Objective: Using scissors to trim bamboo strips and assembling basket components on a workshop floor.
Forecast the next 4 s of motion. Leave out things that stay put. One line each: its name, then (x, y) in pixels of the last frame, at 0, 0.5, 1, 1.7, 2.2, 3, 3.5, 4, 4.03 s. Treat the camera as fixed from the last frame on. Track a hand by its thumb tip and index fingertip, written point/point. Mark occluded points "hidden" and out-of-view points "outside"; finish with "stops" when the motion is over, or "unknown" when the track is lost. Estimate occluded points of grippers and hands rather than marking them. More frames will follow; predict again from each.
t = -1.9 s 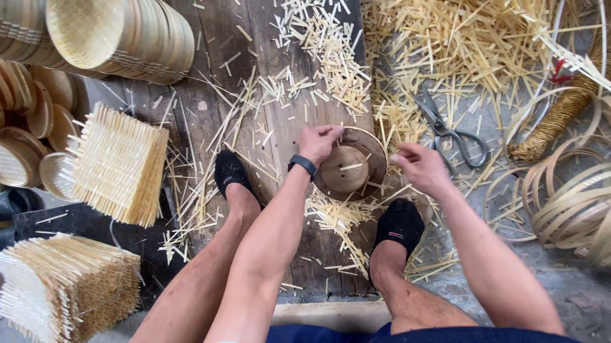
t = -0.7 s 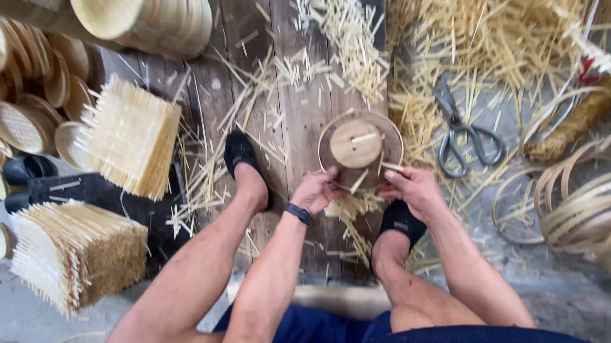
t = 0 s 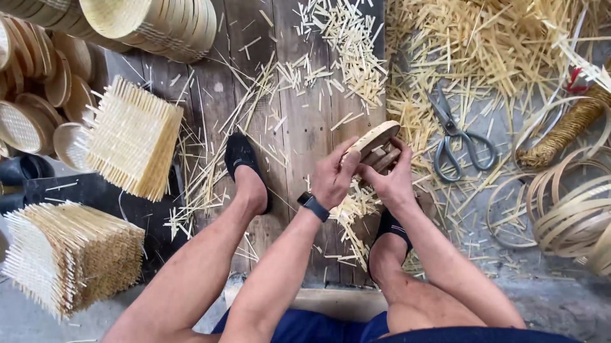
round wooden mold: (379, 152) (415, 172) (417, 180) (460, 192) (397, 160) (367, 157) (348, 152) hidden hidden
round woven bamboo tray: (372, 139) (325, 157) (335, 146) (99, 1) (102, 27) (102, 27) (102, 27) hidden hidden
woven bamboo mat: (126, 135) (126, 135) (126, 135) (126, 135) (126, 135) (176, 145) (212, 145) (343, 159) (342, 156)
left hand: (357, 159)/(355, 141) (283, 146)/(296, 145) (303, 181)/(319, 172) (153, 39)/(160, 41) (189, 95)/(159, 63) (202, 176)/(200, 171) (222, 182)/(224, 175) (302, 164)/(279, 153) (302, 163)/(286, 155)
right hand: (357, 167)/(392, 139) (438, 180)/(424, 159) (434, 188)/(434, 162) (479, 201)/(488, 174) (421, 159)/(410, 149) (398, 175)/(395, 176) (413, 161)/(398, 157) (383, 158)/(392, 143) (383, 158)/(391, 142)

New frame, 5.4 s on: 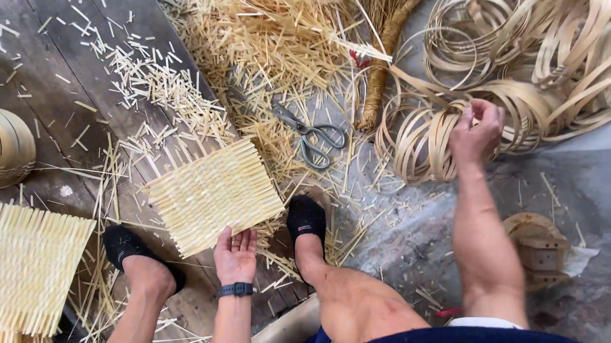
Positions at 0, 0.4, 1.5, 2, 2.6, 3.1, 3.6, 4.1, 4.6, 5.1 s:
bamboo hoop: hidden (473, 26) (224, 172) (205, 266) (210, 193) (217, 203) (231, 202) (233, 193) stops
left hand: (226, 230)/(231, 228) (273, 237)/(275, 241) (161, 169)/(172, 188) (127, 188)/(205, 196) (128, 189)/(159, 189) (149, 187)/(159, 201) (197, 216)/(193, 214) (200, 207)/(194, 204) (206, 208)/(199, 209) (201, 211)/(197, 211)
right hand: (468, 110)/(474, 104) (487, 35)/(482, 43) (230, 132)/(238, 123) (193, 228)/(164, 233) (195, 127)/(204, 129) (221, 142)/(232, 160) (258, 183)/(260, 173) (261, 177)/(262, 171) (262, 170)/(265, 162) (266, 170)/(267, 163)

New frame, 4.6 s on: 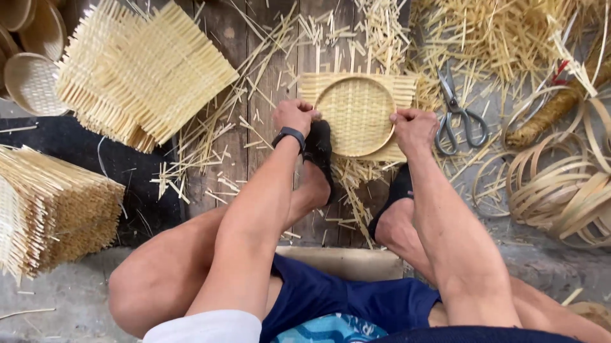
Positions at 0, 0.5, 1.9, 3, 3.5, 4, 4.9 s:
round wooden mold: hidden hidden hidden (358, 94) (341, 108) (350, 111) (354, 116)
woven bamboo mat: (356, 116) (356, 116) (361, 65) (413, 99) (414, 78) (415, 82) (418, 84)
bamboo hoop: (354, 116) (354, 117) (347, 119) (364, 101) (342, 108) (350, 111) (354, 116)
large metal scissors: (453, 108) (453, 108) (453, 108) (453, 108) (430, 107) (422, 126) (418, 113)
left hand: (316, 112)/(309, 109) (314, 111)/(308, 109) (342, 78)/(341, 82) (344, 107)/(332, 103) (362, 126)/(338, 88) (354, 154)/(376, 107) (349, 145)/(377, 110)
right hand: (393, 115)/(400, 110) (394, 118)/(399, 113) (359, 76)/(358, 81) (477, 154)/(485, 148) (419, 143)/(443, 127) (404, 153)/(425, 146) (419, 130)/(427, 127)

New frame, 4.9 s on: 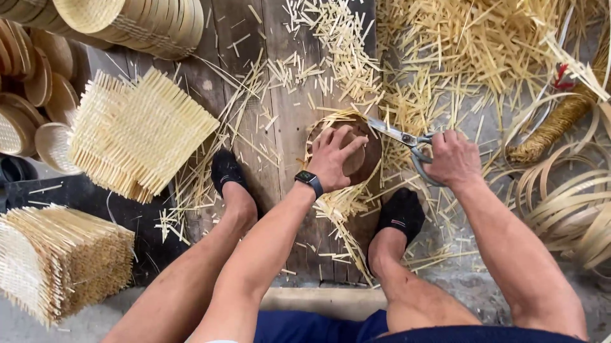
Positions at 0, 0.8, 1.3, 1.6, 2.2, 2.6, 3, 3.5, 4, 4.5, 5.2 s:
woven bamboo mat: (344, 151) (349, 147) (354, 151) (351, 147) (356, 146) hidden hidden hidden hidden hidden hidden
large metal scissors: (412, 141) (415, 137) (403, 137) (412, 143) (402, 132) (405, 132) (408, 132) (412, 133) (453, 136) stops
left hand: (346, 181)/(367, 144) (343, 176)/(355, 128) (364, 173)/(347, 125) (365, 169)/(343, 121) (364, 168)/(355, 124) (367, 168)/(356, 123) (358, 172)/(366, 128) (338, 179)/(372, 149) (358, 119)/(352, 118) (330, 107)/(329, 108) (321, 162)/(323, 158)
right hand: (428, 154)/(437, 149) (429, 149)/(442, 146) (406, 157)/(434, 136) (428, 150)/(441, 148) (408, 149)/(428, 142) (403, 151)/(428, 135) (415, 147)/(429, 138) (419, 149)/(432, 149) (386, 152)/(388, 150) (379, 169)/(390, 163) (379, 175)/(373, 172)

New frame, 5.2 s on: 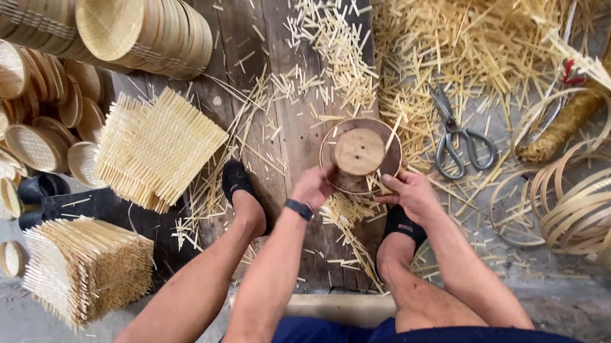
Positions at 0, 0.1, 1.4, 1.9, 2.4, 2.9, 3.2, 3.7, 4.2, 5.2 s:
round wooden mold: (360, 154) (359, 157) (438, 179) (438, 198) (447, 209) (373, 177) (373, 184) (325, 173) hidden hidden
woven bamboo mat: hidden hidden (325, 154) (244, 87) (26, 52) (49, 76) stops
bamboo hoop: (360, 156) (359, 158) (332, 146) (294, 66) (128, 28) (144, 34) hidden hidden hidden hidden
woven bamboo mat: (172, 146) (172, 146) (172, 146) (172, 146) (172, 146) (189, 156) (175, 143) (271, 141) (267, 120) (200, 179)
woven bamboo mat: hidden hidden hidden hidden hidden hidden (189, 142) (305, 154) (324, 149) (345, 151)
left hand: (328, 166)/(331, 161) (335, 177)/(339, 173) (303, 124)/(294, 122) (283, 124)/(290, 119) (144, 65)/(149, 55) (231, 173)/(203, 139) (203, 166)/(196, 153) (286, 166)/(289, 162) (243, 156)/(243, 154) (309, 157)/(304, 151)
right hand: (386, 177)/(380, 174) (382, 177)/(378, 178) (471, 183)/(450, 161) (483, 193)/(464, 169) (487, 190)/(480, 165) (408, 189)/(409, 167) (437, 180)/(421, 173) (404, 161)/(393, 159) (378, 163)/(375, 163) (379, 155)/(385, 142)

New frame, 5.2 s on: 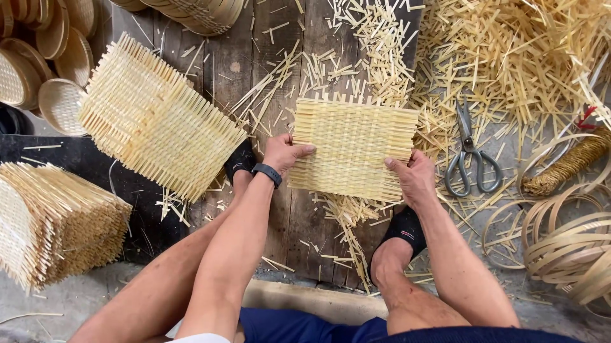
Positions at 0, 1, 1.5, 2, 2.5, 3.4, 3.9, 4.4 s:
woven bamboo mat: (353, 149) (356, 144) (350, 166) stops
bamboo hoop: hidden hidden (533, 193) (414, 210) (415, 252) (387, 149) (362, 142) (364, 146)
left hand: (311, 148)/(306, 140) (345, 184)/(346, 184) (412, 168)/(411, 150) (376, 154)/(378, 165) (378, 123)/(377, 171) (342, 98)/(333, 115) (320, 134)/(319, 131) (324, 138)/(322, 135)
right hand: (385, 160)/(391, 148) outside outside (412, 164)/(414, 159) (398, 180)/(388, 170) (448, 91)/(464, 125) (402, 147)/(408, 141) (404, 153)/(408, 150)

